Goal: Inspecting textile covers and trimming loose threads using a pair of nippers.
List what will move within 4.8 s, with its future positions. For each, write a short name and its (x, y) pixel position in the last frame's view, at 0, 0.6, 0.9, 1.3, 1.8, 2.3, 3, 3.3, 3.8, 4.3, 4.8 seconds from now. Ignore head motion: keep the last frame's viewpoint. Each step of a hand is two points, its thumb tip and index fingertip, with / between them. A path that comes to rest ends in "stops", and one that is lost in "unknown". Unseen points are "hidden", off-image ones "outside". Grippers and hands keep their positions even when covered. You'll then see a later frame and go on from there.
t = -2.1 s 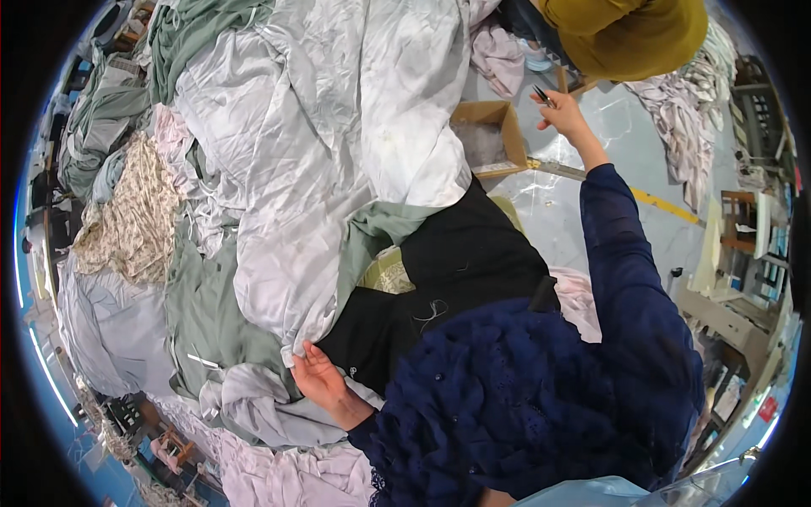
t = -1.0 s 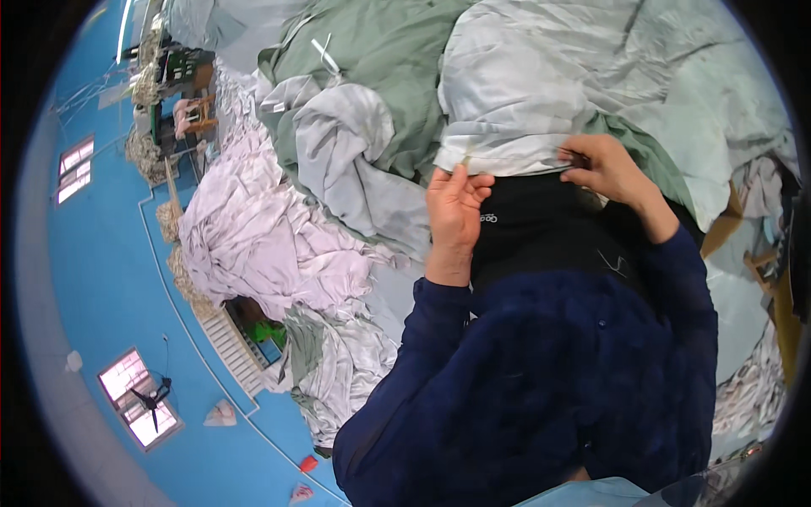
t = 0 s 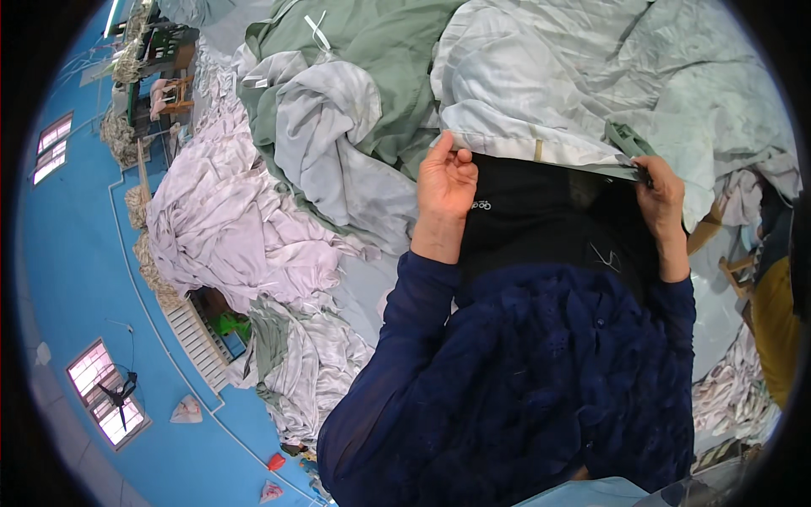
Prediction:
black thread nippers: (642, 175) (595, 187) (578, 199) (576, 179) (575, 206) (598, 233) (573, 248) (571, 243) (559, 156) (762, 265) (623, 260)
white floral cover with green backing: (564, 82) (560, 95) (563, 102) (550, 105) (545, 109) (546, 113) (562, 122) (579, 120) (583, 110) (591, 104) (599, 110)
left hand: (443, 132)/(445, 141) (379, 133)/(380, 138) (348, 138)/(351, 141) (317, 141)/(323, 144) (317, 139)/(321, 142) (317, 148)/(322, 149) (327, 147)/(326, 145) (534, 194)/(537, 156) (528, 224)/(556, 211) (522, 208)/(548, 192) (516, 185)/(545, 168)
right hand: (644, 179)/(638, 160) (603, 194)/(598, 177) (572, 203)/(572, 183) (579, 188)/(577, 172) (584, 212)/(574, 194) (610, 229)/(607, 216) (581, 251)/(579, 237) (578, 246)/(579, 233) (561, 161)/(561, 150) (744, 249)/(746, 242) (615, 270)/(613, 244)

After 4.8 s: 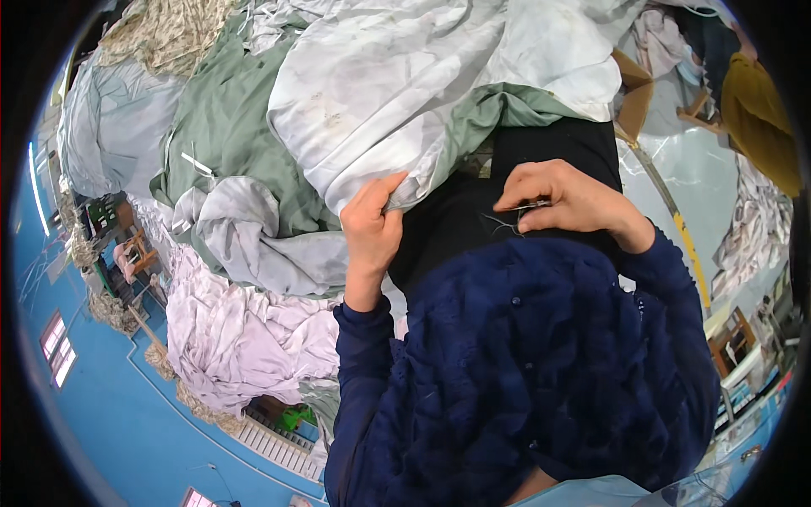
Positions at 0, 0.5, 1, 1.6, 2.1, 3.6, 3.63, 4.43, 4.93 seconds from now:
black thread nippers: (532, 205) (712, 117) (540, 211) (574, 123) (721, 94) (691, 183) (690, 182) (702, 160) (668, 157)
white floral cover with green backing: (418, 82) (420, 76) (425, 67) (426, 59) (432, 68) (479, 104) (475, 105) (439, 100) (435, 106)
left hand: (388, 205)/(401, 175) (388, 196)/(399, 170) (385, 196)/(397, 165) (357, 194)/(365, 164) (292, 174)/(288, 152) (294, 209)/(262, 207) (293, 209)/(262, 206) (293, 209)/(268, 194) (324, 215)/(300, 200)
right hand: (530, 219)/(510, 198) (697, 125)/(696, 120) (532, 224)/(533, 214) (584, 123)/(584, 98) (718, 86)/(720, 65) (690, 181)/(687, 171) (690, 180)/(686, 170) (696, 157)/(696, 151) (664, 155)/(660, 143)

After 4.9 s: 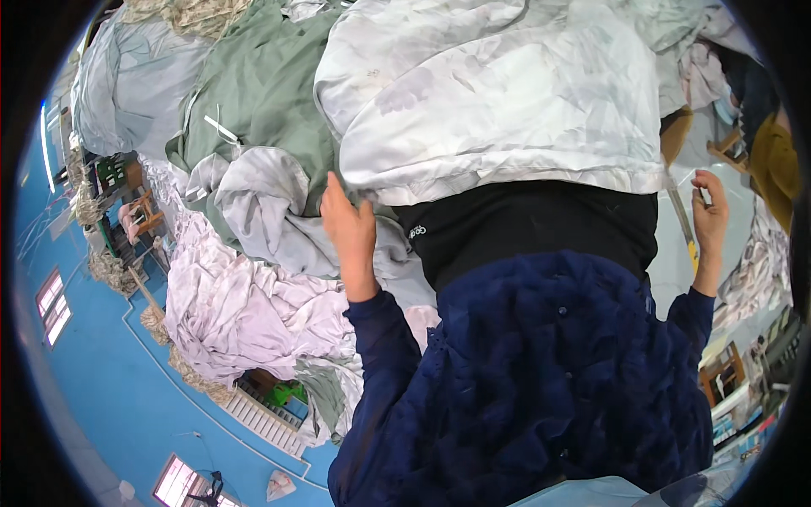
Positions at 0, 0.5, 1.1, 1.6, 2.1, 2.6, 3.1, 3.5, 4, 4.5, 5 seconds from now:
black thread nippers: (703, 195) (537, 160) (539, 151) (687, 102) (731, 182) (649, 162) (621, 165) (615, 163) (635, 145) (637, 131) (677, 149)
white floral cover with green backing: (494, 101) (493, 94) (487, 92) (486, 90) (501, 89) (509, 86) stops
left hand: (361, 195)/(338, 176) (490, 183)/(509, 186) (501, 165)/(504, 161) (492, 170)/(495, 169) (496, 169)/(502, 172) (571, 153)/(568, 157) (587, 163)/(583, 164) (587, 162)/(587, 165) (583, 159)/(580, 162) (580, 158)/(579, 161) (573, 154)/(570, 158)
right hand: (700, 192)/(699, 181) (539, 170)/(527, 145) (544, 150)/(547, 145) (667, 109)/(664, 124) (725, 177)/(728, 174) (635, 159)/(635, 149) (608, 164)/(607, 153) (605, 161)/(605, 156) (621, 147)/(616, 148) (620, 134)/(614, 142) (682, 155)/(679, 146)

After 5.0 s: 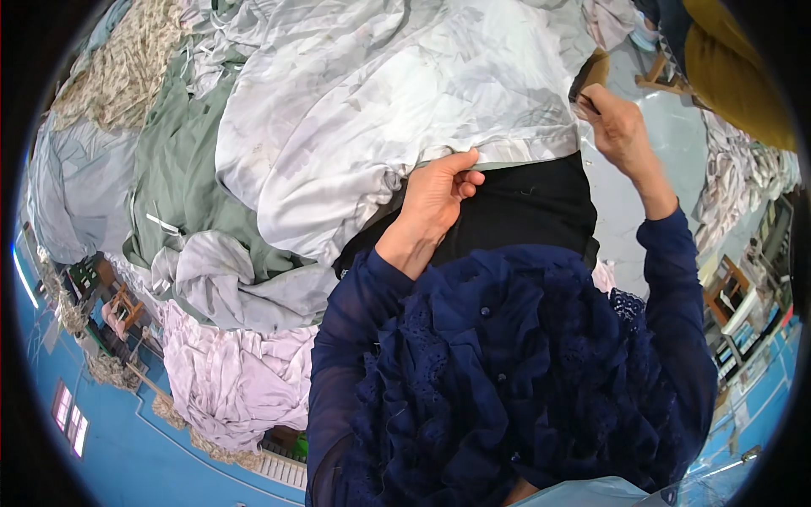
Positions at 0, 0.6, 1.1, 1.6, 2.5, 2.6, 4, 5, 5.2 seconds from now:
black thread nippers: (587, 104) (647, 96) (707, 108) (736, 100) (476, 120) (480, 117) (641, 75) (486, 118) (491, 122)
white floral cover with green backing: (393, 101) (399, 98) (410, 91) (414, 89) (369, 103) (369, 103) (361, 86) (331, 101) (348, 90)
left hand: (471, 152)/(471, 156) (466, 150)/(466, 153) (508, 188)/(503, 197) (494, 106)/(499, 116) (436, 88)/(450, 95) (434, 88)/(449, 94) (238, 227)/(233, 215) (210, 262)/(207, 269) (215, 257)/(211, 263)
right hand: (595, 108)/(587, 100) (659, 105)/(652, 95) (712, 116)/(710, 108) (730, 87)/(734, 73) (485, 124)/(484, 108) (487, 123)/(485, 105) (637, 81)/(644, 67) (512, 114)/(489, 106) (510, 118)/(488, 110)

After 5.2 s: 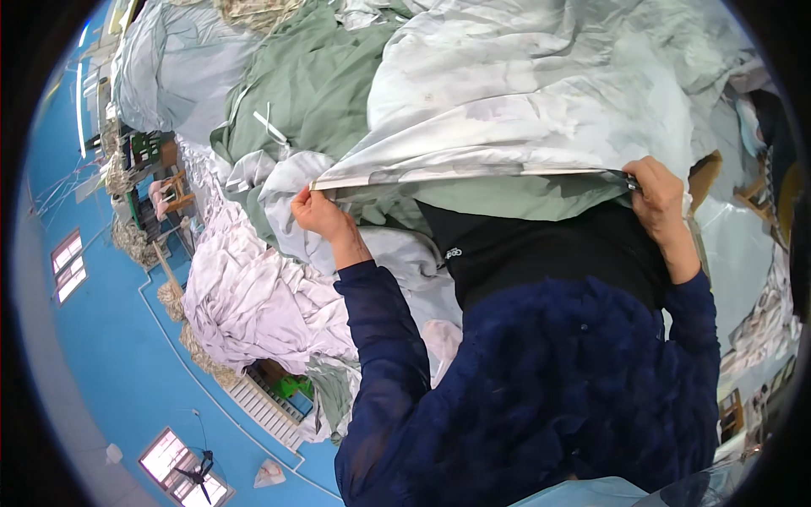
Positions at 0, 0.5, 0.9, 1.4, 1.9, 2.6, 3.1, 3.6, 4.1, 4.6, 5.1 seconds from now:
black thread nippers: (629, 181) (631, 199) (660, 222) (641, 201) (644, 207) (662, 209) (654, 201) (670, 194) (665, 199) (655, 204) (687, 194)
white floral cover with green backing: (526, 95) (543, 96) (573, 92) (578, 93) (575, 97) (574, 100) (573, 99) (573, 100) (580, 102) stops
left hand: (315, 184)/(307, 189) (515, 180)/(515, 150) (511, 160)/(529, 136) (495, 159)/(508, 136) (624, 201)/(630, 206) (632, 200)/(634, 207) (631, 204)/(635, 201) (627, 201)/(630, 202) (627, 195)/(635, 198) unknown
right hand: (643, 184)/(631, 170) (644, 201)/(636, 187) (648, 219)/(658, 192) (646, 203)/(649, 185) (651, 205)/(655, 196) (649, 208)/(652, 189) (644, 203)/(644, 204) (663, 193)/(667, 199) (664, 211)/(667, 192) (657, 210)/(658, 197) (683, 205)/(682, 193)

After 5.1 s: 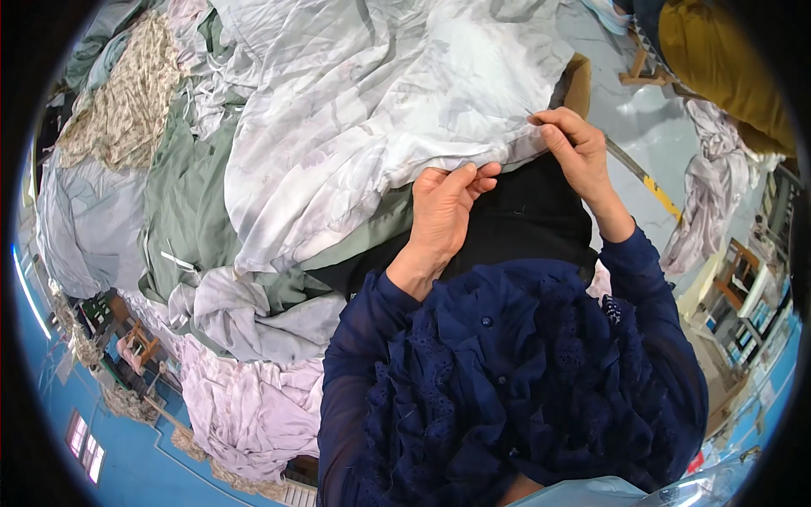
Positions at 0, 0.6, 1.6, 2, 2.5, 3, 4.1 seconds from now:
black thread nippers: (540, 120) (521, 152) (565, 117) (541, 214) (511, 169) (492, 176) (522, 170)
white floral cover with green backing: (380, 108) (393, 97) (384, 102) (388, 104) (377, 115) hidden outside
left hand: (470, 163)/(481, 156) (456, 165)/(465, 162) (464, 167)/(467, 168) (473, 169)/(497, 174) (468, 182)/(473, 189) unknown
right hand: (541, 133)/(535, 122) (505, 166)/(511, 132) (537, 127)/(540, 135) (519, 207)/(527, 208) (511, 185)/(510, 159) (503, 182)/(498, 162) (511, 181)/(505, 180)

